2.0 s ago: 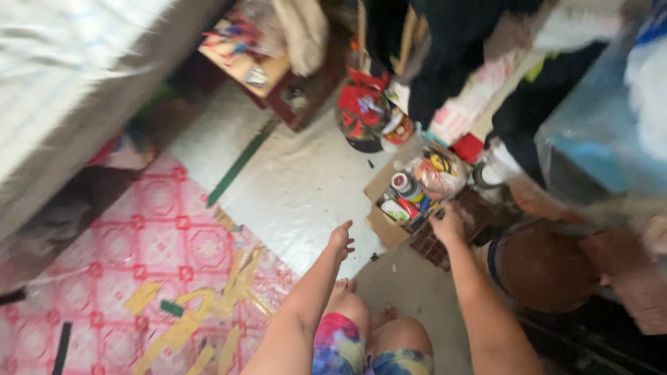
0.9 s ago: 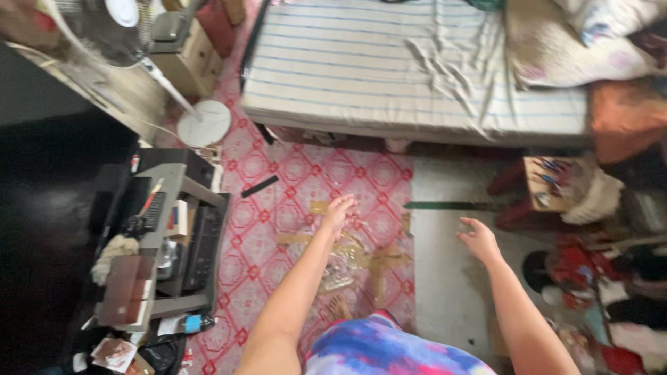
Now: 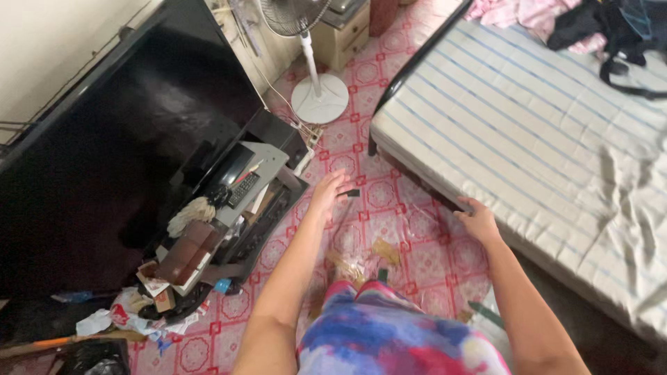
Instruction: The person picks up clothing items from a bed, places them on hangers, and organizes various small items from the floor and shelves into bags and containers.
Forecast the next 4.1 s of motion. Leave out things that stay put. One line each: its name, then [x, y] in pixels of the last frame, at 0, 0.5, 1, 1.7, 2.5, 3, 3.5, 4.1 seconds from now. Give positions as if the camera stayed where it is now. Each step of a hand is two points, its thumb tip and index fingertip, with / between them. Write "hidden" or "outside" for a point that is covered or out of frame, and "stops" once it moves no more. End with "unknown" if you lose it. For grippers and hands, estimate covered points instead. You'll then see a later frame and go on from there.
left hand: [340, 178]/[344, 170] [336, 91]/[340, 90] [355, 28]/[358, 30] outside outside outside outside outside
right hand: [457, 214]/[461, 199] [422, 135]/[427, 123] [422, 67]/[427, 58] outside outside outside outside outside

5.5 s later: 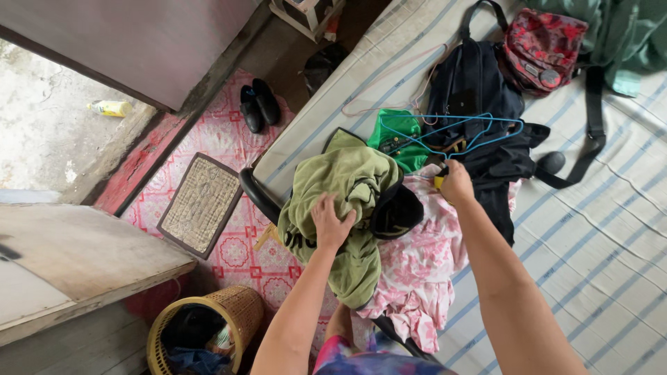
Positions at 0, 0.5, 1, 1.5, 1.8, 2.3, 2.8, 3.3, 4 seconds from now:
green and black printed garment: [344, 203] [347, 205] [343, 215] [356, 230] [368, 245] [373, 247] [390, 261] [445, 274] [439, 259]
blue clothes hanger: [464, 133] [484, 147] [520, 133] [653, 226] [572, 255] [620, 269] [541, 300] [521, 293] [507, 282]
thin light blue hanger: [432, 130] [432, 130] [457, 148] [538, 149] [546, 169] [550, 160] stops
black garment with yellow patch: [495, 172] [495, 172] [493, 195] [517, 204] [499, 212] [544, 269] outside stops
left hand: [353, 212]/[334, 193] [345, 233]/[320, 205] [319, 210]/[309, 197] [370, 235]/[366, 215] [398, 261]/[399, 241] [441, 279]/[449, 213] [460, 279]/[469, 246] [544, 303]/[546, 249] [488, 318]/[512, 284]
right hand: [446, 174]/[445, 159] [453, 170]/[454, 167] [525, 177]/[525, 161] [589, 212]/[595, 209] [538, 242]/[537, 236] [529, 259]/[527, 252] [544, 268]/[569, 255] [558, 262]/[535, 253] [492, 289]/[485, 278]

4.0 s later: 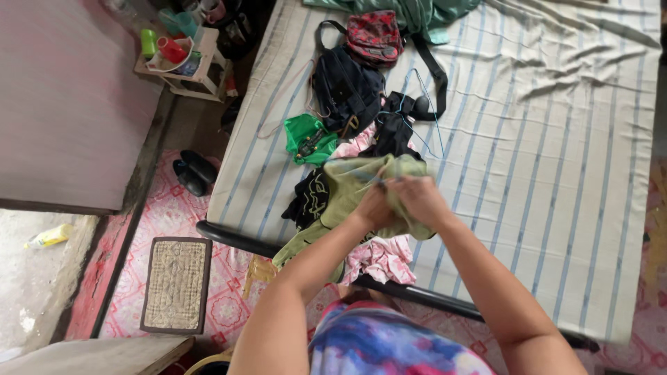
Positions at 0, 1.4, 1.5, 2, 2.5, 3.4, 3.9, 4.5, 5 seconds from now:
green and black printed garment: [360, 193] [429, 210] [429, 218] [420, 247] [545, 229] outside outside outside outside
blue clothes hanger: [401, 179] [483, 221] [488, 226] [511, 211] outside outside outside outside outside
left hand: [411, 215]/[412, 183] [479, 194]/[468, 194] [453, 205]/[435, 196] [472, 191]/[471, 172] [505, 242]/[525, 221] outside outside outside outside
right hand: [393, 187]/[387, 184] [510, 193]/[496, 183] [520, 196]/[494, 187] [538, 192]/[517, 195] outside outside outside outside outside

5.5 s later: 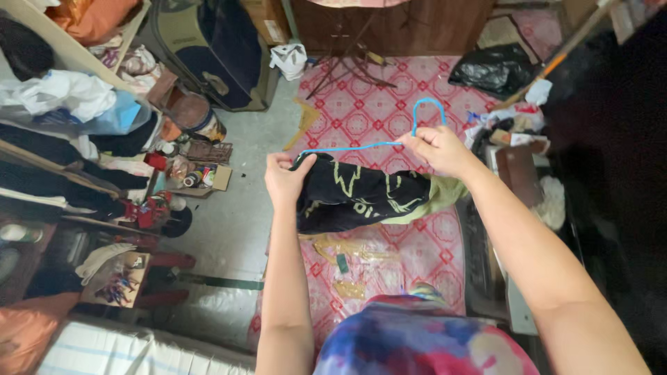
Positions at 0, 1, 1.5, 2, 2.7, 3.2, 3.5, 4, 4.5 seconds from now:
green and black printed garment: [370, 196] [369, 110] [395, 61] [416, 41] [467, 37] [495, 30] [517, 2] outside outside
blue clothes hanger: [391, 146] [392, 49] [427, 5] outside outside outside outside outside outside
left hand: [313, 158]/[288, 157] [352, 48]/[349, 63] outside/[383, 12] outside outside outside outside outside outside
right hand: [406, 141]/[411, 154] [407, 57]/[423, 31] [428, 9]/outside outside outside outside outside outside outside

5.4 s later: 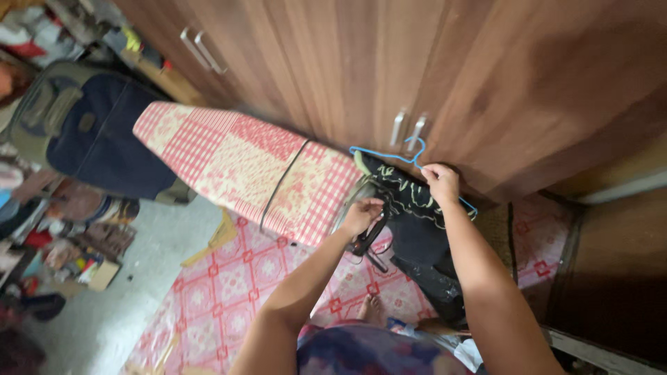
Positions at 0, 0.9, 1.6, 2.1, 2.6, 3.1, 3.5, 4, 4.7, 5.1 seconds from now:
green and black printed garment: [412, 208] [433, 198] [433, 198] [433, 198] [433, 198] [433, 198] [433, 198] hidden hidden hidden
pink patchwork ironing board: [252, 172] [252, 172] [246, 166] [237, 162] [206, 146] [194, 145] [179, 145] [68, 137] stops
left hand: [379, 209]/[382, 205] [267, 218]/[269, 214] [202, 202]/[209, 204] [200, 172]/[213, 178] [188, 168]/[194, 170] [196, 171]/[204, 175] [198, 168]/[206, 173] [140, 199]/[148, 201] [157, 217]/[161, 215] [198, 205]/[201, 202]
right hand: [424, 171]/[426, 170] [333, 197]/[337, 185] [284, 158]/[298, 148] [282, 137]/[307, 138] [274, 133]/[300, 135] [274, 135]/[300, 139] [264, 131]/[275, 121] [168, 169]/[161, 163] [195, 194]/[193, 184] [230, 165]/[223, 153]

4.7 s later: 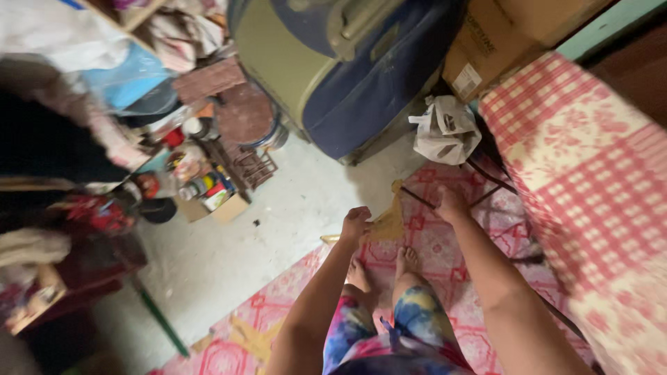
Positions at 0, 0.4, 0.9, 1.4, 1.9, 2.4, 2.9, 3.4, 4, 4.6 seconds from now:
white plastic bag: [446, 130] [446, 130] [442, 131] [382, 163] [357, 180] [355, 202] [334, 262] [311, 247] [293, 281] [296, 266]
left hand: [367, 211]/[367, 206] [383, 183]/[384, 178] [389, 179]/[391, 172] [390, 167]/[387, 159] [345, 198]/[340, 183] [318, 215]/[309, 201] [301, 239]/[307, 228] [260, 231]/[267, 215] [248, 266]/[257, 257] [239, 247]/[246, 237]
right hand: [433, 205]/[435, 187] [456, 154]/[456, 131] [434, 152]/[437, 138] [386, 159]/[391, 152] [368, 171]/[374, 166] [399, 200]/[411, 194] [319, 260]/[309, 251] [355, 265]/[350, 266] [286, 245]/[271, 236] [348, 284]/[346, 280]

